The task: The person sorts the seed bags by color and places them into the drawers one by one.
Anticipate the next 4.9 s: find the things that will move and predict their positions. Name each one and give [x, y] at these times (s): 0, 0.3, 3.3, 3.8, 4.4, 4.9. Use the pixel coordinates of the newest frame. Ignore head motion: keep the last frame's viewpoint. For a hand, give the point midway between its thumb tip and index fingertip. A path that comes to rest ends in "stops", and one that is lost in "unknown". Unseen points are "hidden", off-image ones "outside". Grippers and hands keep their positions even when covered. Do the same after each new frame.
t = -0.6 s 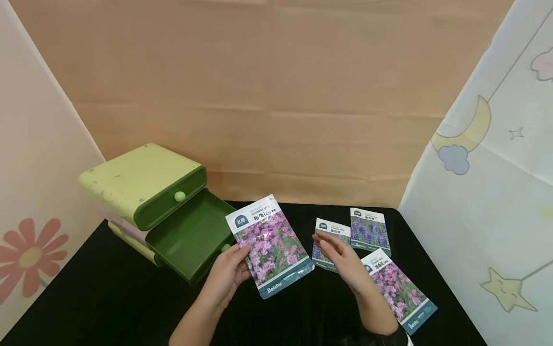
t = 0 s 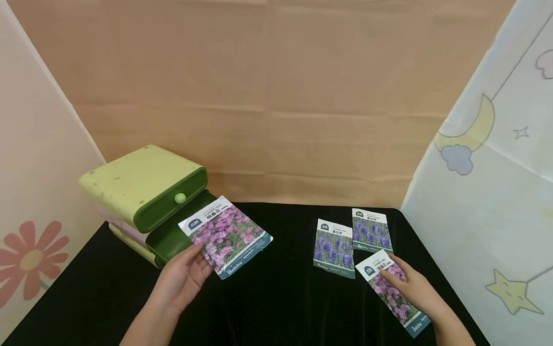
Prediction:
pink flower seed packet: [225, 236] [214, 233] [202, 229] [196, 228] stops
pink flower seed packet: [394, 291] [395, 292] [401, 281] [368, 259] [300, 257] [292, 259]
left hand: [207, 238] [196, 239] [189, 225] [213, 219] [268, 249] [277, 257]
right hand: [392, 264] [412, 279] [419, 270] [389, 249] [322, 247] [315, 250]

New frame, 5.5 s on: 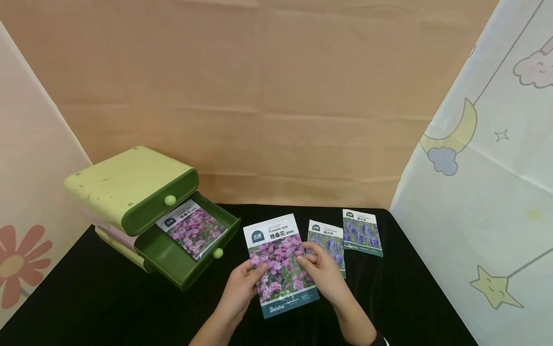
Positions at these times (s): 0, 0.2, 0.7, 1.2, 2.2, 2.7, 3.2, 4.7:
pink flower seed packet: [280, 265] [280, 265] [280, 266] [260, 254] [204, 226] [195, 224] [195, 227] [192, 228]
left hand: [271, 264] [270, 264] [269, 263] [245, 252] [191, 228] [176, 235] [169, 231] unknown
right hand: [301, 253] [302, 253] [302, 253] [305, 247] [221, 258] stops

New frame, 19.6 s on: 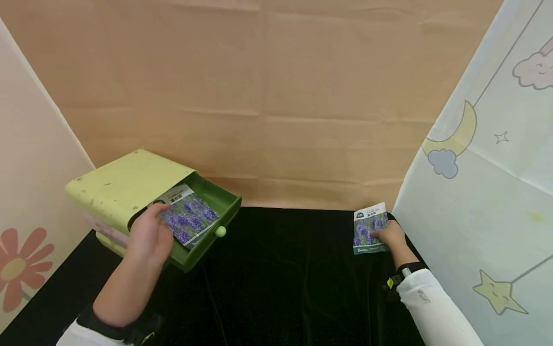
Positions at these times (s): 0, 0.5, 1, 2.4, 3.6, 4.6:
lavender seed packet: [371, 229] [352, 224] [309, 236] [286, 255] hidden [191, 206]
left hand: [151, 210] [176, 206] [252, 240] [275, 262] unknown
right hand: [386, 232] [368, 228] [326, 238] [305, 249] [263, 251] [222, 235]

